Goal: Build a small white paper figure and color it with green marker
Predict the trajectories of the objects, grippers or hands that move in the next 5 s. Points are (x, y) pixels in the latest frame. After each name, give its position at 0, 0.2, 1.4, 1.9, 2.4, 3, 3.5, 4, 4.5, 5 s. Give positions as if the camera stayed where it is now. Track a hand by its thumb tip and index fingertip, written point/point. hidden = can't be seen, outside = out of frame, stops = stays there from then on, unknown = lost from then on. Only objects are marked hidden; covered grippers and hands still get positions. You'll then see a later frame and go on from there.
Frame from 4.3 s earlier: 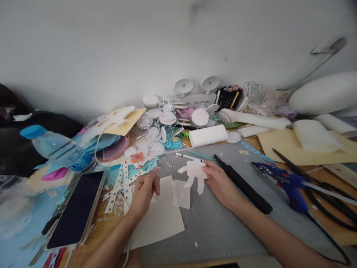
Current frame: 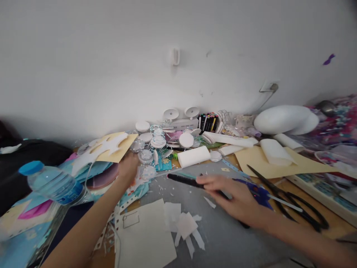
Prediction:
small white paper figure: (187, 226) (187, 226) (187, 226) (191, 222) (192, 222) (193, 223) (192, 219) stops
white marker with green tip: hidden hidden hidden (204, 224) (209, 207) (205, 208) (205, 207) (206, 211) stops
black marker with pink ends: (187, 180) (190, 188) stops
left hand: (139, 161)/(139, 158) (128, 166)/(133, 165) outside (178, 256)/(176, 237) outside/(205, 267) (217, 266)/(208, 261) outside/(206, 258) outside/(209, 258) (219, 267)/(209, 258) (218, 266)/(209, 257)
right hand: (209, 191)/(203, 190) (213, 206)/(202, 206) unknown

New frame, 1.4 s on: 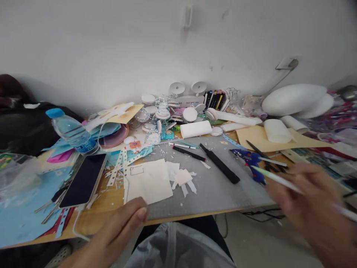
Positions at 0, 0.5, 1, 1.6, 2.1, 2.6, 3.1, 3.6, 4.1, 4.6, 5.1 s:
white marker with green tip: hidden (196, 176) (202, 160) (198, 163) (199, 162) (199, 166) stops
left hand: (148, 210)/(148, 224) (172, 194)/(172, 184) (206, 222)/(193, 201) (203, 202)/(196, 199) (203, 207)/(195, 198) (204, 206)/(197, 198) (204, 204)/(198, 198) (204, 203)/(198, 197) (203, 202)/(197, 198) stops

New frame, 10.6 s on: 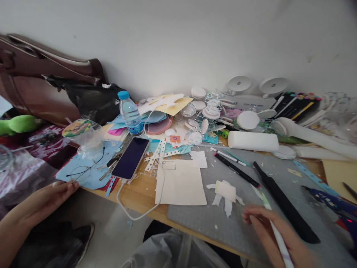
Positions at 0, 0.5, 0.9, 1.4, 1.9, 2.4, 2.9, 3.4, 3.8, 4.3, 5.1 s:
white marker with green tip: (276, 231) (292, 216) (305, 203) (257, 183) (256, 186) (250, 185) (253, 184) (253, 187) (252, 186) (252, 188) (252, 190)

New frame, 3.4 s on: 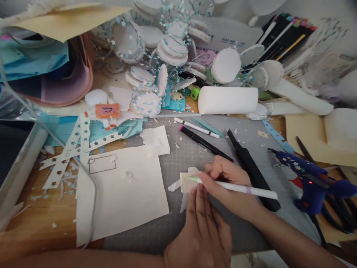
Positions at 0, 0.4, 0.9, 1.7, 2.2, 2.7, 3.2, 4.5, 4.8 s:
right hand: (201, 173)/(220, 185) (200, 171)/(218, 183) (200, 175)/(218, 185) (198, 180)/(216, 189) (197, 185)/(214, 192) (198, 185)/(216, 192) (200, 184)/(217, 191) (202, 179)/(219, 188) (203, 178)/(220, 189)

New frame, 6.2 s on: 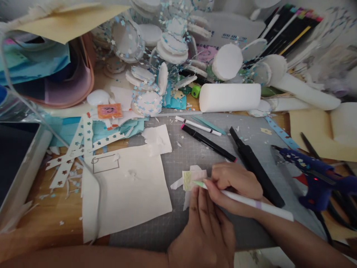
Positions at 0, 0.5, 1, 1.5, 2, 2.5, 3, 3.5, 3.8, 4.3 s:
white marker with green tip: (243, 199) (237, 195) (240, 196) (240, 199) (240, 201) (243, 193) (242, 189) (240, 191) (243, 192) (242, 194)
right hand: (206, 179)/(225, 196) (204, 178)/(223, 194) (205, 179)/(225, 195) (204, 182)/(225, 198) (206, 182)/(227, 198) (208, 174)/(228, 191) (209, 173)/(228, 189) (207, 174)/(226, 189) (209, 176)/(231, 191) (207, 178)/(228, 191)

